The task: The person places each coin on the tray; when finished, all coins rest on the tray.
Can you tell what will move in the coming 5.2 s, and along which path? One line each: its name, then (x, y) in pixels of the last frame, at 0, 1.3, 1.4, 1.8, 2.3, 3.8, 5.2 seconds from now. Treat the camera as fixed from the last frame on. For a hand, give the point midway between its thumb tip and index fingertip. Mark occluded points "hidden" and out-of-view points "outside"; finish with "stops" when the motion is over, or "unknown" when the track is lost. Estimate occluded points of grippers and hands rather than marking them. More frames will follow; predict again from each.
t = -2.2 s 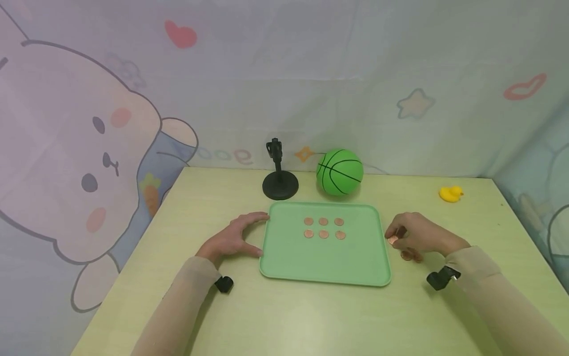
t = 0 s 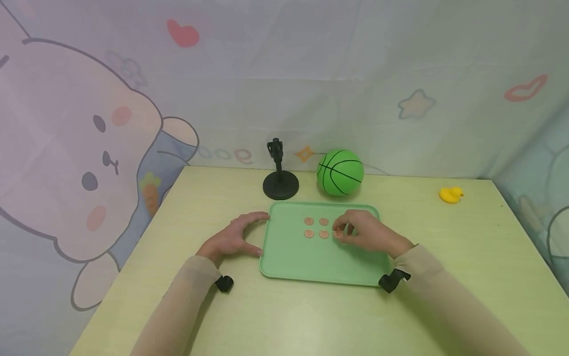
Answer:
copper coin: (338, 233) (310, 248) stops
right hand: (330, 231) (307, 245) (307, 245) (306, 246) (306, 245) (395, 239) (394, 239)

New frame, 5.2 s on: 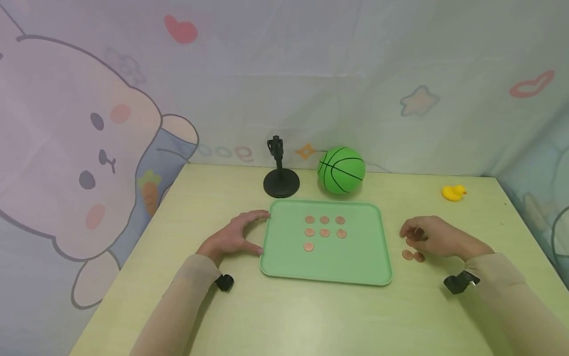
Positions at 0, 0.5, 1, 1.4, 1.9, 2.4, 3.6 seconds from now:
copper coin: (411, 237) (410, 239) (411, 240) (411, 241) (411, 241) (411, 240) (390, 233)
right hand: (396, 237) (396, 238) (397, 238) (397, 239) (397, 239) (396, 238) (379, 232)

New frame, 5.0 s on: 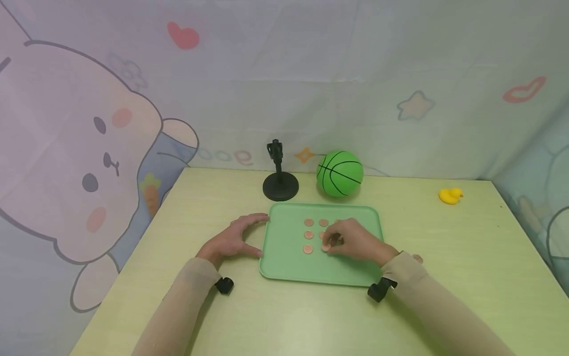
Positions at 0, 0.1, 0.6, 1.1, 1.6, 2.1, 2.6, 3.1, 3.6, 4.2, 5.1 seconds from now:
right hand: (321, 245) (322, 246) (322, 247) (320, 247) (324, 242) (361, 230) (391, 245) stops

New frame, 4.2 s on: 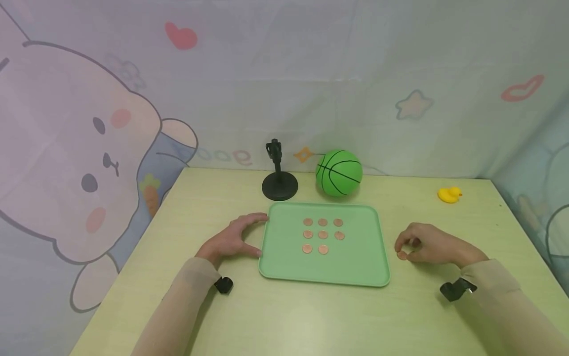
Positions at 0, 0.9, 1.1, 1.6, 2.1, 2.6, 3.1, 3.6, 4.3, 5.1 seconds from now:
copper coin: (401, 255) (401, 251) (401, 250) (400, 249) (400, 249) (401, 249) (401, 250) (402, 248) (394, 240) (357, 241)
right hand: (392, 251) (391, 247) (391, 246) (390, 245) (389, 246) (388, 246) (389, 248) (388, 245) (382, 237) (349, 239)

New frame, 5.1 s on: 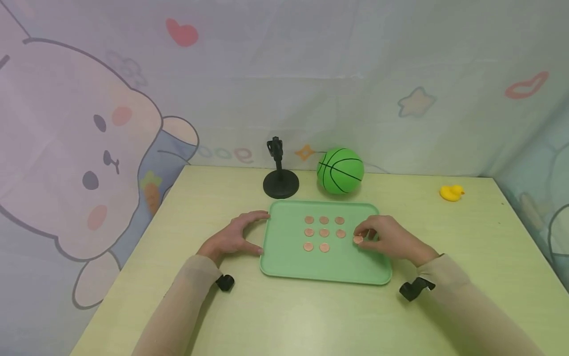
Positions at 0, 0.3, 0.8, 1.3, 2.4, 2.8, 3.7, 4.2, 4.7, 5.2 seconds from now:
copper coin: (358, 239) (352, 243) (345, 246) (343, 248) stops
right hand: (350, 237) (345, 240) (340, 243) (337, 243) (348, 237) (377, 237) (405, 251) (404, 251) (402, 249) (398, 247)

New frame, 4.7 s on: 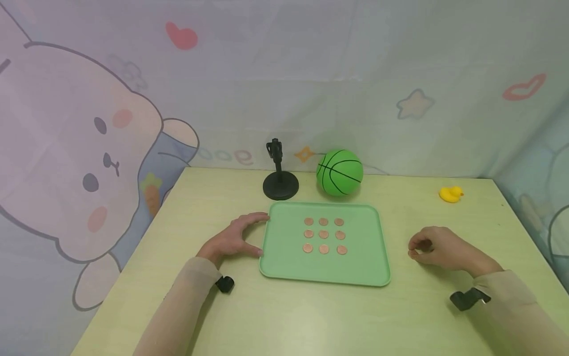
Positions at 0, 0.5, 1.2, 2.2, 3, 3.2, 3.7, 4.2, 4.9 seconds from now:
copper coin: (413, 253) (410, 251) (406, 247) (401, 246) (399, 245) (398, 244) (382, 239) (345, 242) (311, 260)
right hand: (401, 250) (398, 248) (396, 244) (390, 243) (388, 243) (386, 241) (371, 237) (338, 240) (308, 256)

